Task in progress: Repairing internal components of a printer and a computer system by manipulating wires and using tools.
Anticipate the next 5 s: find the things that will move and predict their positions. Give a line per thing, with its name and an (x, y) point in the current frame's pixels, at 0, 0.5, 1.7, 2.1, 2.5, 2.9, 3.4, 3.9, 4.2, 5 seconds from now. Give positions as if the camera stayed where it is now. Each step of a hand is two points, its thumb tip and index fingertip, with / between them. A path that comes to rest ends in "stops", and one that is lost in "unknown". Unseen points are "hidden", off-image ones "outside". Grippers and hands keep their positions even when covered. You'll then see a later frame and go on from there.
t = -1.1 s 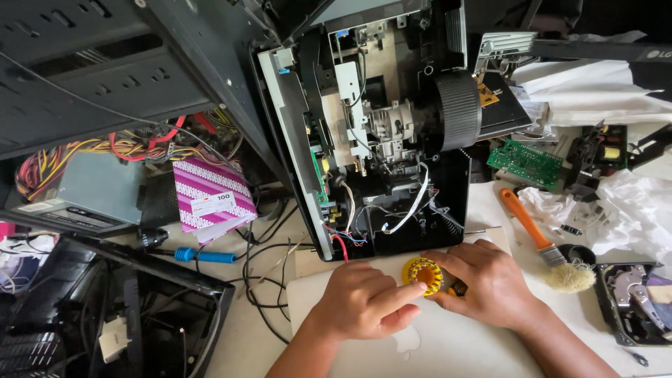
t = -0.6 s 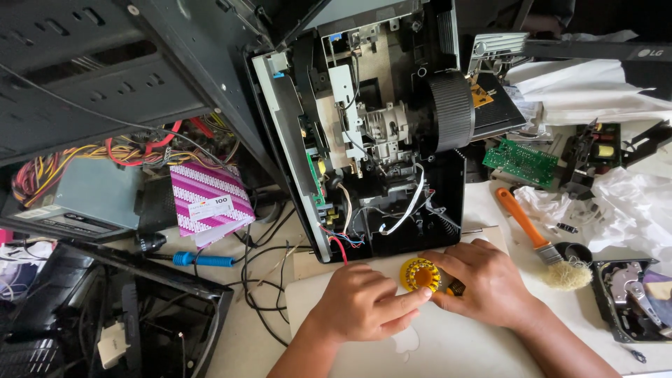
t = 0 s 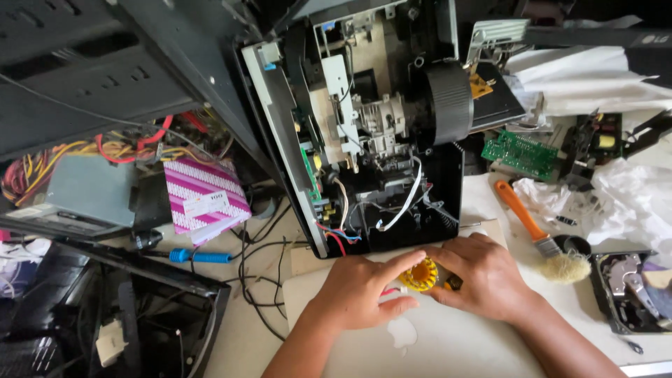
round yellow screwdriver bit holder: (419, 273) (419, 276) (425, 272) (425, 271) (423, 273) (419, 278) (413, 288) stops
orange and black screwdriver handle: (452, 283) (452, 286) (459, 281) (460, 280) (458, 281) (455, 286) (498, 281) (495, 271) (468, 291) (457, 288)
small white plastic connector: (402, 289) (403, 290) (320, 301) (325, 298) (339, 294) (357, 283) (382, 285) (391, 285) (390, 288) (387, 290)
left hand: (412, 302)/(421, 254) (411, 298)/(409, 256) (309, 308)/(327, 289) (322, 292)/(325, 287) (346, 290)/(331, 288) (367, 287)/(349, 278) (391, 290)/(380, 282) (398, 289)/(387, 281) (396, 289)/(384, 283) (395, 294)/(380, 287)
right hand: (426, 287)/(427, 253) (427, 287)/(422, 254) (439, 284)/(430, 248) (439, 283)/(433, 248) (437, 285)/(427, 250) (428, 300)/(422, 257) (471, 261)/(475, 267) (463, 258)/(457, 249) (440, 280)/(428, 269) (425, 277)/(421, 266)

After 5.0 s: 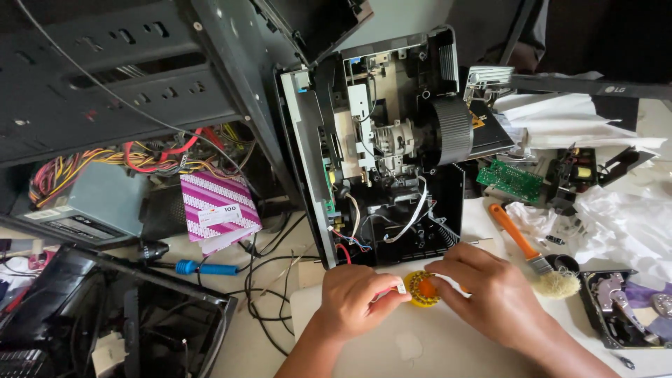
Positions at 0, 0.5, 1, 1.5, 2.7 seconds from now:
round yellow screwdriver bit holder: (423, 289) (423, 287) (438, 287) stops
orange and black screwdriver handle: (464, 288) (479, 297) (498, 309) hidden (460, 271)
small white plastic connector: (401, 287) (405, 282) hidden hidden (424, 279)
left hand: (409, 289)/(395, 283) (412, 291)/(403, 280) (445, 290)/(440, 268) (451, 290)/(455, 296) (420, 281)/(415, 286)
right hand: (435, 278)/(430, 268) (427, 277)/(427, 275) (469, 305)/(458, 292) (454, 317)/(473, 307) (482, 283)/(476, 278)

